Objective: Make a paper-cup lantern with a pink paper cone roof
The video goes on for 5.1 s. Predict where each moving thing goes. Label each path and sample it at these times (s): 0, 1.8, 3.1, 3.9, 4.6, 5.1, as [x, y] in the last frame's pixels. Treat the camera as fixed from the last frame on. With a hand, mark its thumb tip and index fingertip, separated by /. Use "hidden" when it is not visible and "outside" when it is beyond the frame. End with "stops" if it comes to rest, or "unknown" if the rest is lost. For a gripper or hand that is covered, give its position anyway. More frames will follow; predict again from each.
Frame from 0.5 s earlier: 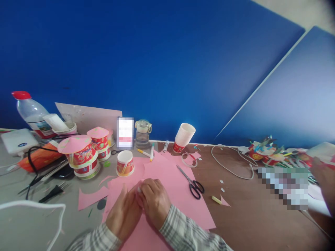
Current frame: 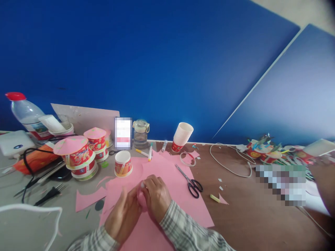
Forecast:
white glue stick: [143, 185] [145, 184] [137, 192] [140, 188] [137, 194] [140, 189]
left hand: [125, 187]/[142, 180] [128, 191]/[143, 183] [126, 182]/[137, 181] [130, 187]/[142, 183] [124, 182]/[141, 187] [128, 189]/[142, 193]
right hand: [142, 186]/[143, 189] [144, 183]/[145, 189] [137, 193]/[138, 197] [140, 188]/[141, 192] [137, 196]/[138, 199] [141, 188]/[139, 195]

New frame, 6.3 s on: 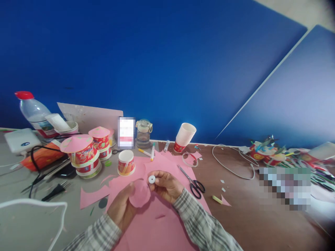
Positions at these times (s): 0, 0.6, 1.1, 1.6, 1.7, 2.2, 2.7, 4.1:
pink paper circle: [140, 194] [138, 193] [138, 193] [139, 195] [139, 196] [136, 194] [134, 194] [133, 208]
white glue stick: [152, 180] [153, 179] [152, 180] [152, 179] [152, 179] [145, 185] [143, 190] [139, 185]
left hand: [133, 182]/[138, 177] [128, 177]/[137, 176] [125, 177]/[138, 175] [127, 179]/[138, 177] [130, 181]/[138, 178] [145, 192]/[145, 182] [145, 193]/[142, 184] [139, 185]/[141, 183]
right hand: [156, 181]/[151, 176] [156, 179]/[152, 179] [155, 179]/[152, 179] [156, 177]/[152, 181] [156, 176]/[152, 181] [146, 184]/[143, 185] [146, 192]/[141, 195] [147, 189]/[142, 180]

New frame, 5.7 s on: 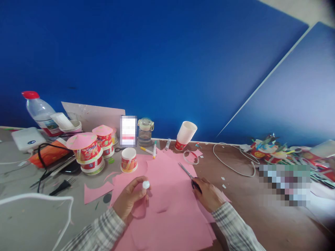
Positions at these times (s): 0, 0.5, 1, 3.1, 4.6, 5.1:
pink paper circle: [139, 205] [139, 205] [139, 206] [135, 198] stops
white glue stick: [146, 185] [145, 185] [143, 184] [139, 179] stops
black-handled scissors: [192, 179] [191, 178] [192, 179] [159, 197] [155, 201] [155, 203]
left hand: [148, 191]/[145, 179] [147, 190]/[145, 179] [145, 189]/[144, 177] [141, 181]/[140, 173] [138, 182]/[142, 174] unknown
right hand: [194, 191]/[191, 181] [194, 189]/[192, 182] [194, 189]/[193, 178] [171, 211]/[156, 209] [161, 220]/[152, 213] [157, 223]/[152, 218]

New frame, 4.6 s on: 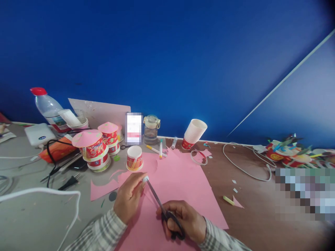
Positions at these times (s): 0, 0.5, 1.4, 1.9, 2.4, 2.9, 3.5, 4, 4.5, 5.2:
pink paper circle: [141, 197] [140, 199] [137, 202] [137, 206] [137, 210] [133, 200] [138, 205] [142, 209] [142, 205] [146, 189]
white glue stick: [145, 180] [146, 180] [147, 181] [147, 185] [149, 189] [144, 181] [148, 184] [150, 188] [153, 184] [152, 191]
black-handled scissors: [164, 213] [163, 214] [163, 215] [162, 217] [176, 210] [189, 179] [180, 171] stops
right hand: [168, 225]/[158, 216] [164, 228]/[158, 220] [162, 230]/[155, 222] [171, 232]/[159, 226] [187, 221]/[175, 224] [191, 188]/[187, 180] [170, 178]/[165, 173] [153, 191]/[146, 185] [153, 185]/[153, 185] [151, 197]/[150, 187]

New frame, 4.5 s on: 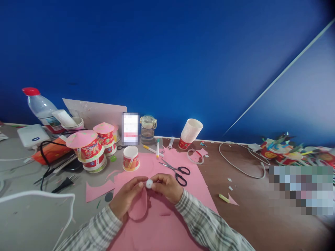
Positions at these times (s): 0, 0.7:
pink paper circle: [138, 205] [142, 189]
right hand: [149, 185]/[149, 185] [147, 197]/[146, 187]

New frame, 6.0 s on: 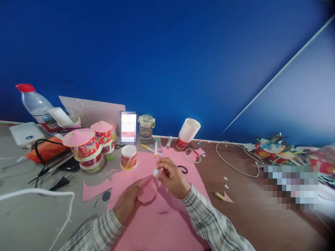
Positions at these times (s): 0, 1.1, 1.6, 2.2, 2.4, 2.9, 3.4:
pink paper circle: hidden [140, 190] [145, 188] [141, 192] [144, 188] [146, 193] [143, 189]
white glue stick: [157, 173] [143, 185] [151, 179] [142, 184] [148, 180] [150, 184] [147, 179]
right hand: [156, 173]/[156, 172] [145, 186]/[144, 189] [152, 178]/[153, 179] [142, 184]/[144, 188] [149, 179]/[149, 183] [151, 183]/[151, 184] [147, 180]/[147, 178]

